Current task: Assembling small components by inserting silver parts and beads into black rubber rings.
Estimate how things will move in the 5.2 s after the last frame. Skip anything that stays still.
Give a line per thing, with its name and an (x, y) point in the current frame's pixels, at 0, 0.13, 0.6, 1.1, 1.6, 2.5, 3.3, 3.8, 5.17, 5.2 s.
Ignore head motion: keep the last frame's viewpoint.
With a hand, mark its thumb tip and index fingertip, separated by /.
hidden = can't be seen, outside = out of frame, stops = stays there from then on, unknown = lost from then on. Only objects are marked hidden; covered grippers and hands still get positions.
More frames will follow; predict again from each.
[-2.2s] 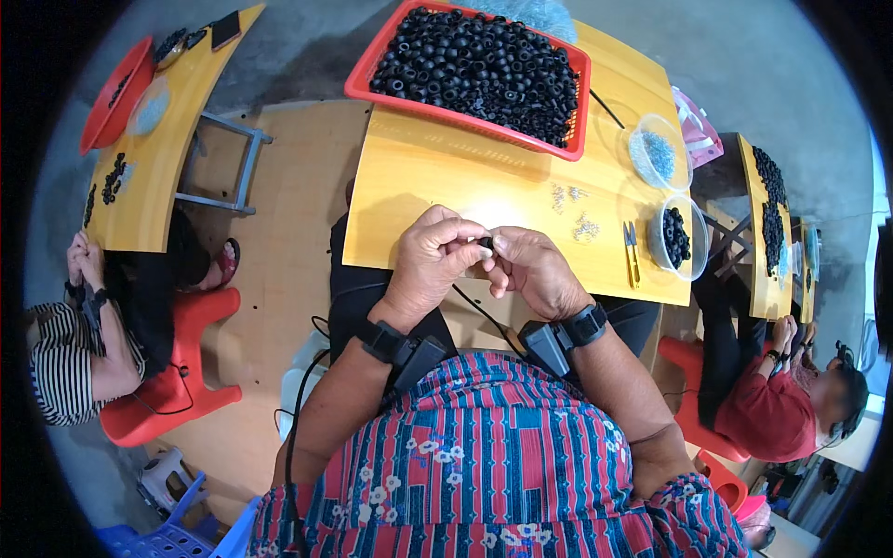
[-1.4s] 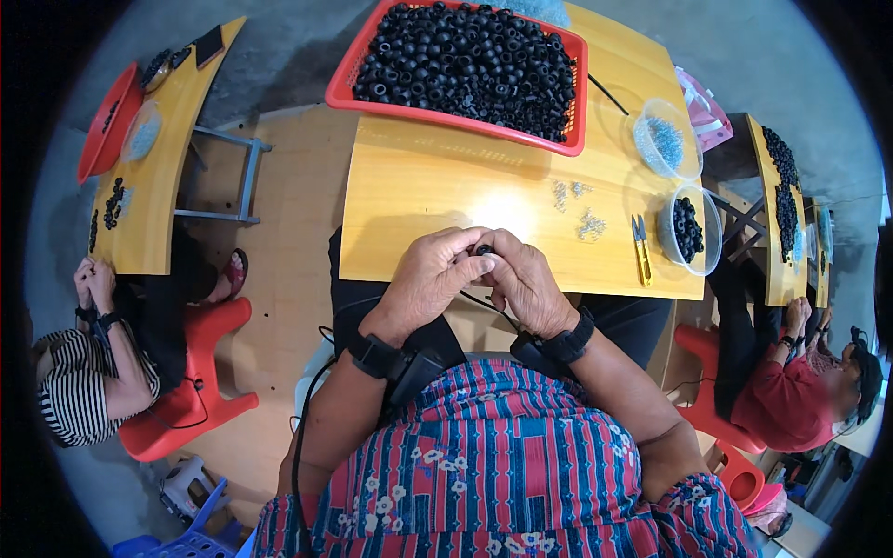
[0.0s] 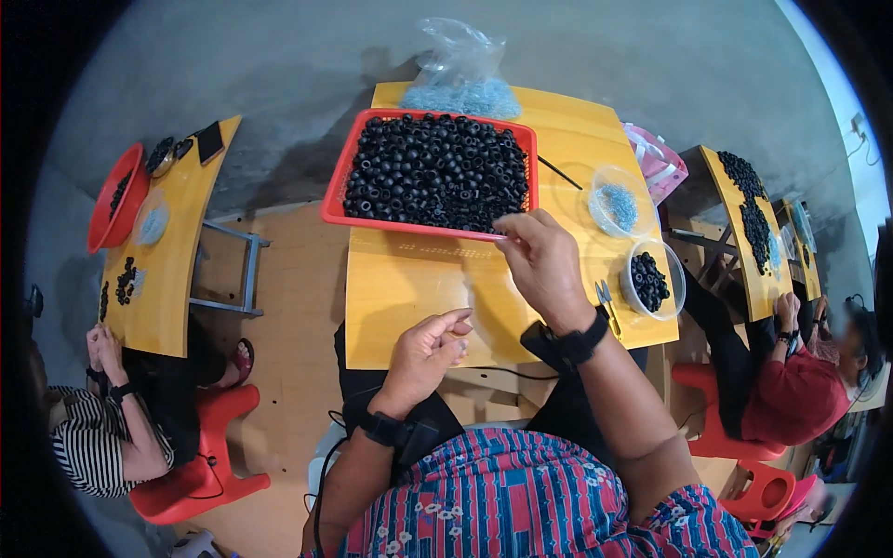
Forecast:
black rubber ring: hidden hidden (472, 196) (468, 254) (459, 318) (454, 323) (455, 324) (457, 322) hidden hidden
small silver part: hidden hidden hidden hidden hidden hidden (516, 297) (493, 306) hidden hidden
left hand: (460, 343)/(466, 312) (464, 343)/(470, 313) (466, 344)/(472, 313) (456, 331)/(465, 312) (453, 327)/(459, 318) (449, 328)/(456, 322) (452, 328)/(457, 322) (453, 328)/(458, 321) (453, 333)/(461, 327) (451, 335)/(459, 329)
right hand: (509, 242)/(505, 227) (495, 217)/(486, 201) (477, 206)/(471, 186) (468, 266)/(467, 245) (466, 328)/(461, 312) (539, 302)/(542, 289) (524, 298)/(525, 294) (507, 305)/(508, 302) (461, 323)/(464, 318) (459, 324)/(462, 319)

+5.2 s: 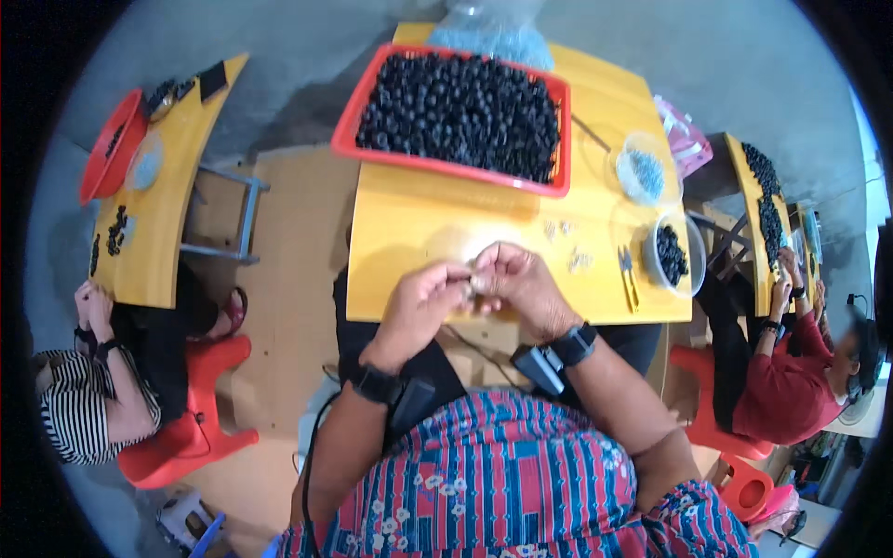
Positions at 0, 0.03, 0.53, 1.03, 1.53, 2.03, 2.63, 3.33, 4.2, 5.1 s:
black rubber ring: hidden hidden (467, 282) (470, 281) (475, 287) (475, 286) (472, 284) (474, 275) (505, 390) (513, 407)
small silver part: hidden hidden hidden hidden hidden hidden hidden hidden (505, 389) (515, 407)
left hand: (467, 286)/(476, 280) (465, 288)/(474, 282) (460, 285)/(466, 277) (466, 287)/(471, 276) (471, 296)/(476, 284) (470, 296)/(475, 284) (469, 293)/(474, 281) (472, 283)/(477, 273) (498, 401)/(507, 380) (508, 418)/(517, 392)
right hand: (477, 275)/(480, 271) (475, 277)/(479, 271) (516, 212)/(521, 213) (531, 303)/(529, 300) (511, 187)/(505, 159) (502, 193)/(506, 176) (496, 195)/(502, 173) (500, 180)/(502, 166) (526, 394)/(524, 375) (530, 403)/(532, 389)

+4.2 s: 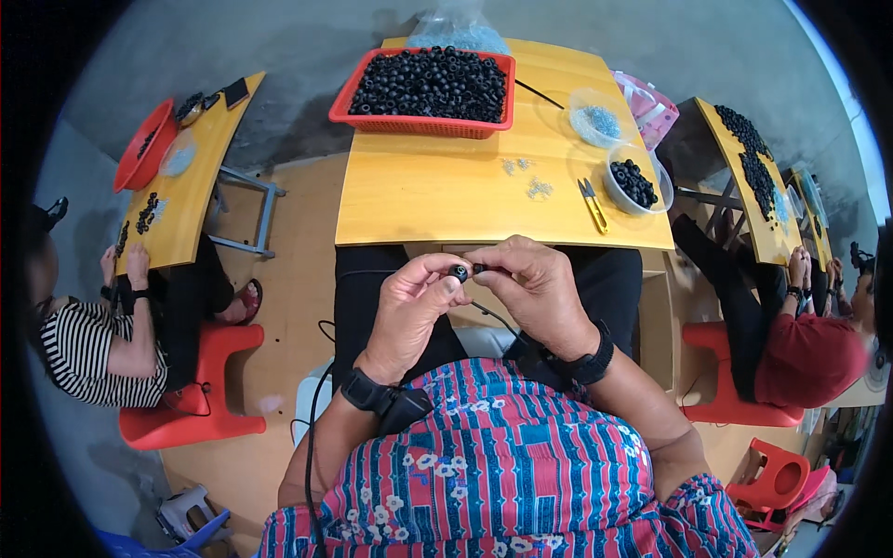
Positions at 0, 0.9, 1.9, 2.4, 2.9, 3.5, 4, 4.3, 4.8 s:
small black insert: (479, 268) (483, 270) (475, 267) (473, 275) (473, 283) (470, 287) stops
left hand: (452, 280)/(462, 264) (459, 290)/(469, 269) (453, 287)/(460, 271) (455, 292)/(459, 277) (460, 297)/(460, 287) (460, 297)/(461, 286) (459, 296)/(462, 285) (456, 290)/(460, 281) (455, 289)/(459, 278)
right hand: (483, 279)/(477, 260) (483, 280)/(482, 263) (483, 276)/(475, 258) (480, 283)/(471, 267) (482, 289)/(473, 274) (480, 291)/(466, 279) (479, 289)/(465, 277) stops

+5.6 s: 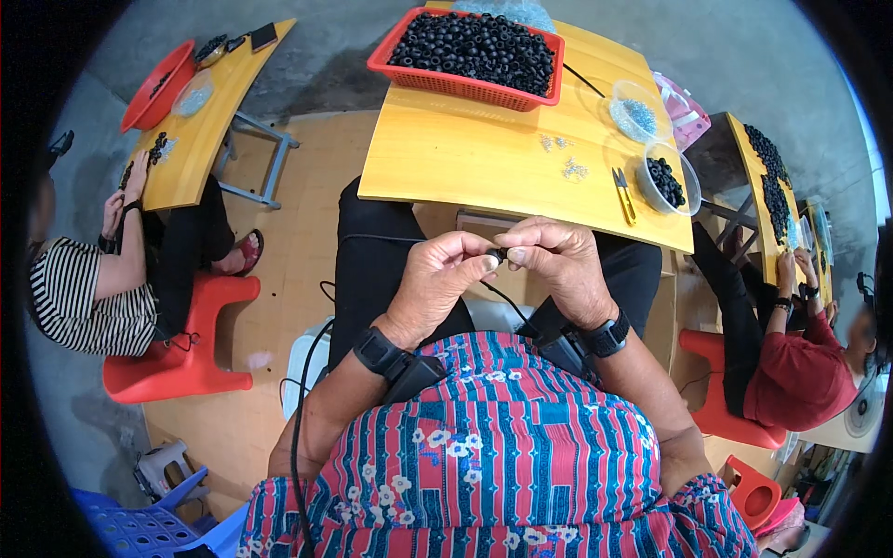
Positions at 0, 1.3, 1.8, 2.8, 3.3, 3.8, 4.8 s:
black rubber ring: (494, 255) (496, 255) (498, 253) (493, 243) (492, 242) (494, 239) (486, 239)
right hand: (510, 257)/(503, 240) (510, 259)/(505, 244) (510, 255)/(505, 240) (507, 244)/(500, 228) (504, 247)/(497, 228) (506, 240)/(497, 223) (498, 242)/(491, 225)

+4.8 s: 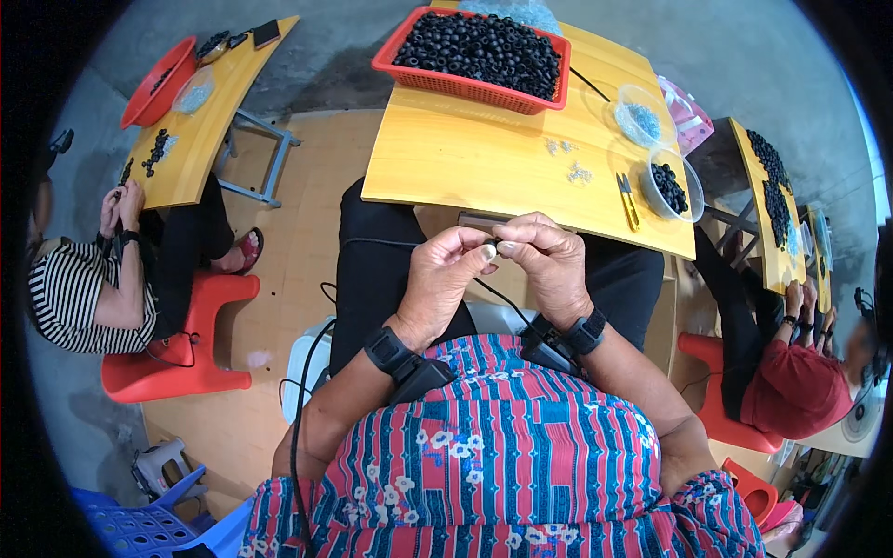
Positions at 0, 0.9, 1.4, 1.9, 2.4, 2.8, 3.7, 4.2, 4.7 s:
right hand: (503, 247)/(497, 230) (504, 247)/(496, 230) (502, 248)/(492, 234) (499, 251)/(489, 237) (499, 254)/(488, 240) (500, 252)/(489, 235) (497, 236)/(488, 263) (499, 239)/(486, 263) (503, 234)/(488, 256)

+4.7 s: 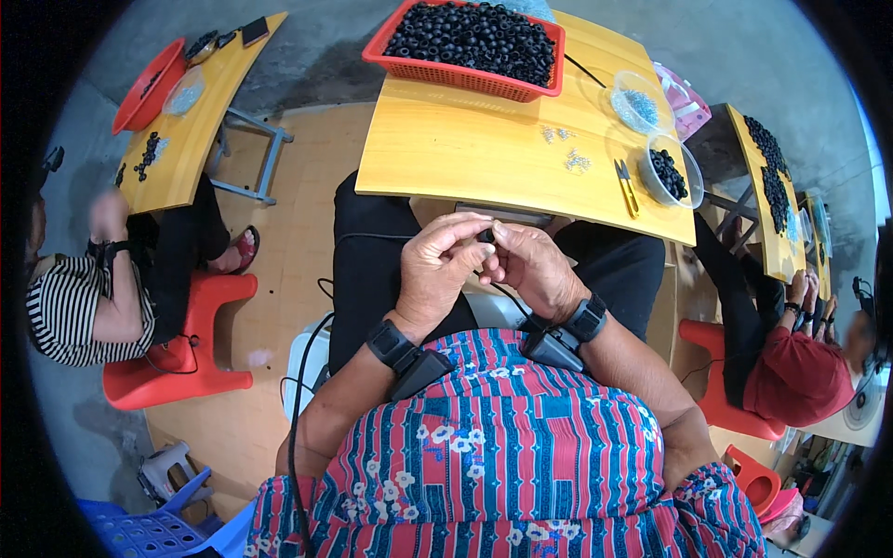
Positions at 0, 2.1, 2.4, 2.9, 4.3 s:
black rubber ring: (486, 237) (487, 241) (488, 243) (596, 183) hidden
left hand: (484, 243)/(487, 225) (497, 248)/(497, 220) (498, 255)/(493, 220) (493, 248)/(491, 215) (455, 191)/(468, 171)
right hand: (502, 223)/(487, 247) (490, 245)/(484, 237) (489, 248)/(484, 238) (595, 189)/(595, 188) (501, 267)/(501, 269)

